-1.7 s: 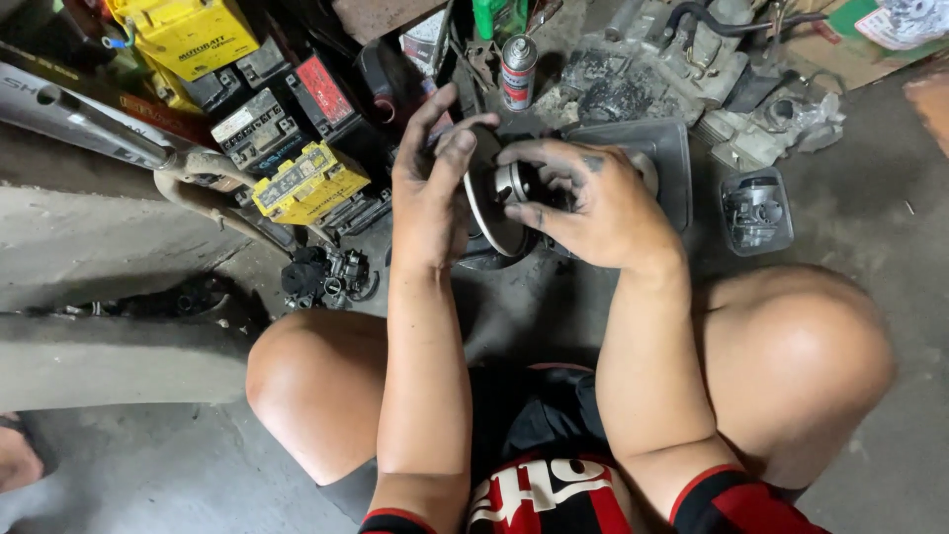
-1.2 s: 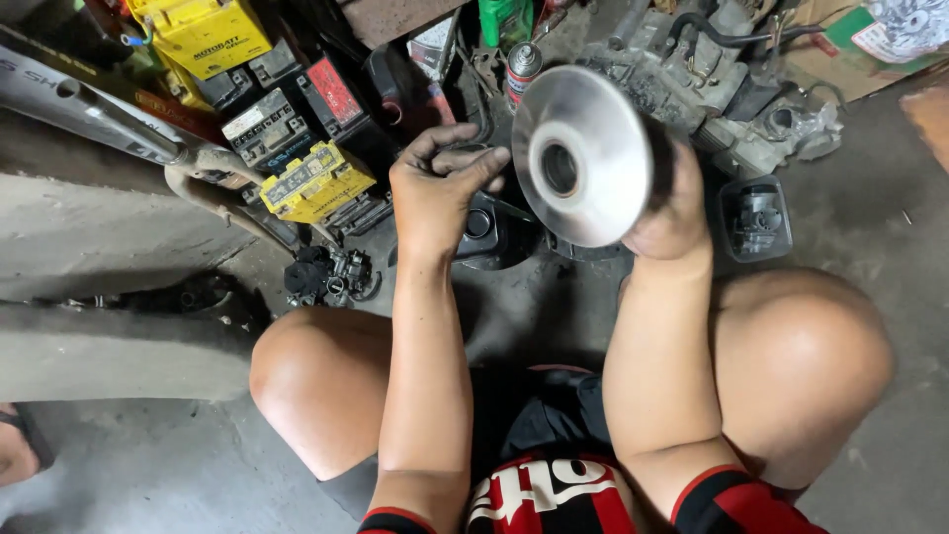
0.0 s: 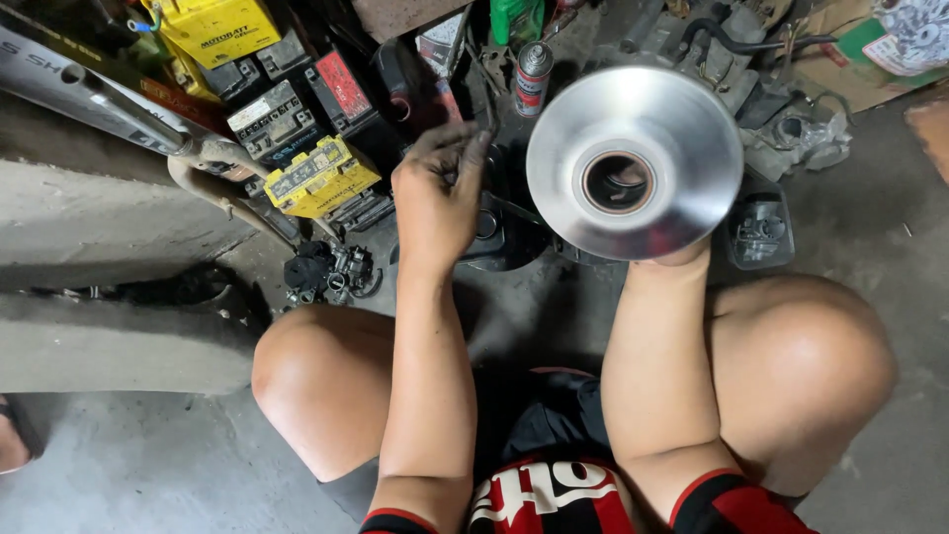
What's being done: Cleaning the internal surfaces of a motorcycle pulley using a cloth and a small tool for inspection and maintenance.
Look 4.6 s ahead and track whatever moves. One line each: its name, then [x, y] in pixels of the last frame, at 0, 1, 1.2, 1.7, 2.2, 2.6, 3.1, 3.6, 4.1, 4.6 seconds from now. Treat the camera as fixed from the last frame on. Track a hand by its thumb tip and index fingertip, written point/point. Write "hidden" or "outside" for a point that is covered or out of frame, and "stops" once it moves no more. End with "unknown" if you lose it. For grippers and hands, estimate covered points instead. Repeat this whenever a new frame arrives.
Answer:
silver pulley disc with hub: [633, 163] [605, 192] [597, 174] [547, 195] [544, 189] [532, 159] [578, 152] [653, 162] [652, 177] [652, 183]
left hand: [485, 143]/[477, 185] [488, 145]/[491, 164] [482, 144]/[430, 66] [603, 238]/[473, 69] [474, 126]/[468, 169] [474, 121]/[479, 154] [511, 144]/[524, 151] [600, 183]/[601, 169] [605, 192]/[598, 185] [609, 203]/[593, 198]
right hand: [601, 230]/[607, 189] [596, 203]/[595, 143] [595, 203]/[593, 146] [564, 228]/[564, 150] [566, 209]/[562, 151] [532, 186]/[551, 126] [577, 182]/[587, 126] [654, 192]/[664, 147] [658, 203]/[658, 164] [659, 210]/[656, 179]

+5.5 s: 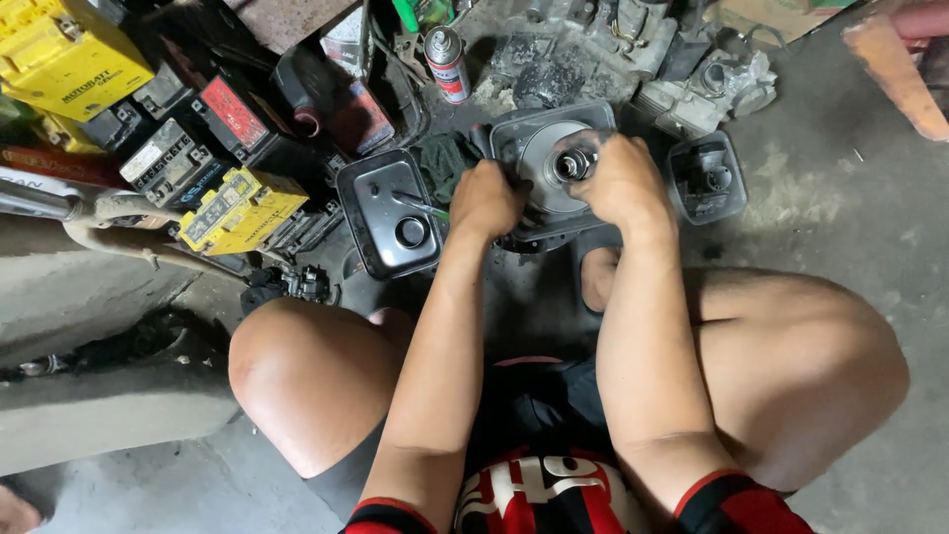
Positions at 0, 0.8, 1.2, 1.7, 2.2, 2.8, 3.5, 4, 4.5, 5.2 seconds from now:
small flanged metal sleeve: [412, 231] [412, 231] [412, 225] [411, 216] [410, 206] [388, 183] [374, 187] [391, 195] [411, 203] [432, 184]
green-handled toothbrush: [421, 205] [421, 205] [421, 205] [405, 235] [387, 238] [401, 233] [423, 275] [429, 270] stops
left hand: [530, 193]/[510, 190] [521, 190]/[514, 183] [443, 170]/[431, 161] [422, 228]/[418, 217] [403, 211]/[408, 209] [368, 190]/[380, 188] [363, 190]/[373, 191] [381, 198]/[385, 200] [408, 206]/[407, 203] [414, 219]/[402, 183]
right hand: [577, 195]/[567, 158] [566, 180]/[568, 137] [491, 183]/[494, 172] [465, 219]/[480, 195] [455, 214]/[476, 203] [454, 206]/[479, 206] [447, 246]/[475, 254] [439, 246]/[472, 256] [405, 222]/[407, 181] [430, 200]/[426, 166]

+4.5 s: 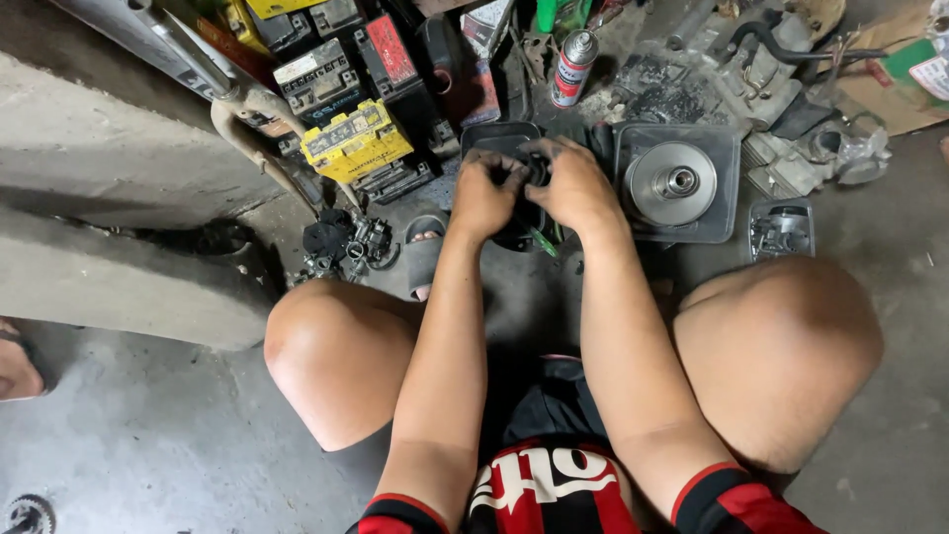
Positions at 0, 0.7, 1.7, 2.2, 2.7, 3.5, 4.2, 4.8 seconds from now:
small flanged metal sleeve: [526, 171] [552, 159] [536, 151] [535, 146] [535, 134] [487, 137] [491, 146] [512, 139]
dark green cloth: [568, 132] [568, 132] [568, 132] [568, 132] [568, 132] [568, 132] [577, 144] [598, 114]
left hand: [522, 173]/[519, 171] [510, 191]/[508, 155] [505, 176]/[492, 155] [502, 165]/[486, 146] [494, 147]/[489, 129] [523, 143]/[482, 118] [527, 153]/[488, 132] [535, 157]/[501, 128]
right hand: [517, 186]/[529, 150] [544, 173]/[550, 142] [531, 161]/[547, 135] [544, 135]/[555, 148] [552, 117]/[549, 143] [568, 140]/[585, 139] [599, 153]/[607, 133] [647, 130]/[636, 85]

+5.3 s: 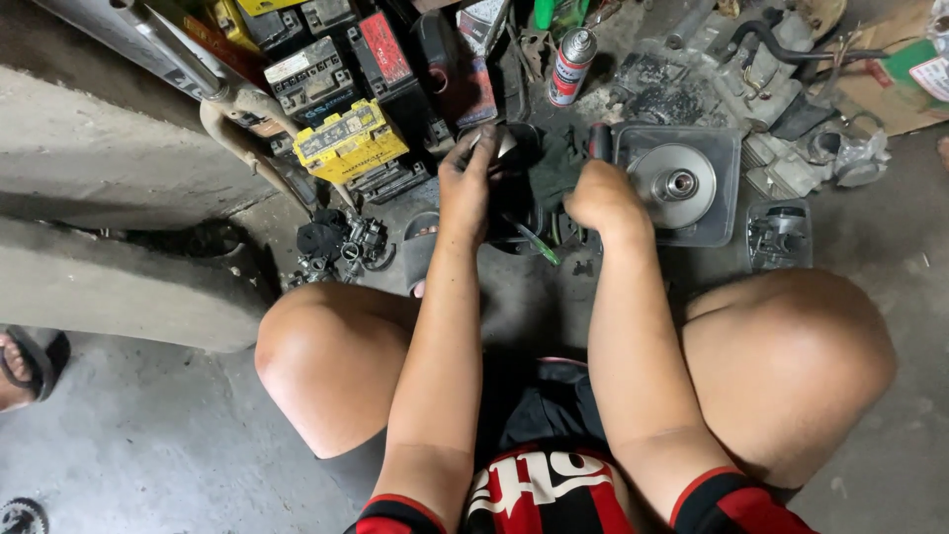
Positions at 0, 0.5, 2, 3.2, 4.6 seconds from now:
small flanged metal sleeve: [494, 144] [481, 147] [454, 134] [444, 123] [478, 126]
green-handled toothbrush: [531, 239] [533, 242] [520, 221] [543, 152] [537, 127]
left hand: [491, 129]/[491, 128] [459, 120]/[477, 137] [422, 120]/[455, 130] [409, 115]/[449, 121] [464, 125]/[475, 106]
right hand: [569, 198]/[586, 192] [527, 221]/[534, 218] [528, 218]/[539, 218] [567, 169]/[570, 176] [570, 149]/[560, 146]

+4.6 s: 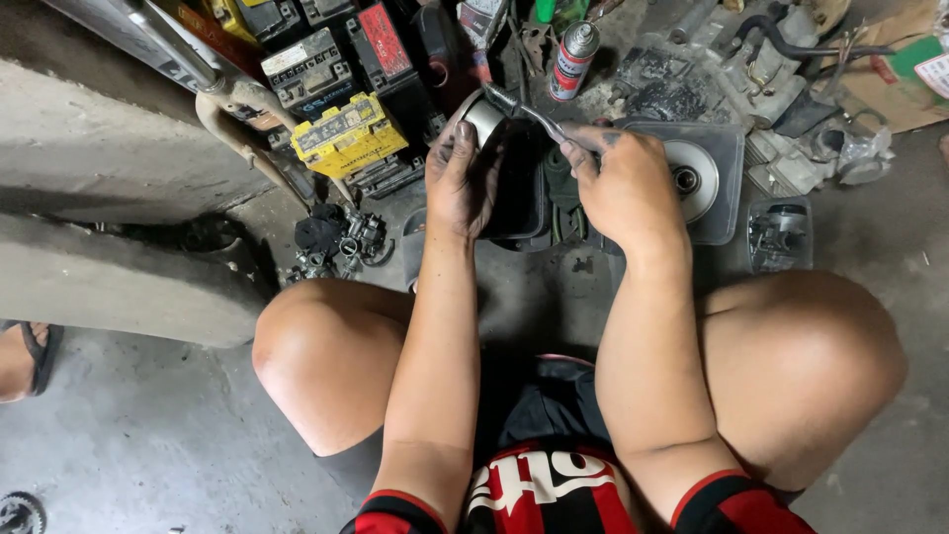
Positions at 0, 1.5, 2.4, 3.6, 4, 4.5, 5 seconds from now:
left hand: [467, 117]/[478, 99] [461, 119]/[458, 106] [452, 120]/[454, 99] [448, 121]/[460, 110] [452, 119]/[466, 105] [466, 122]/[468, 111] [462, 122]/[468, 91]
right hand: [574, 143]/[564, 139] [564, 142]/[553, 135] [561, 150]/[550, 130] [558, 155]/[550, 140] [559, 163]/[545, 140] [558, 161]/[540, 125] [559, 160]/[542, 123]

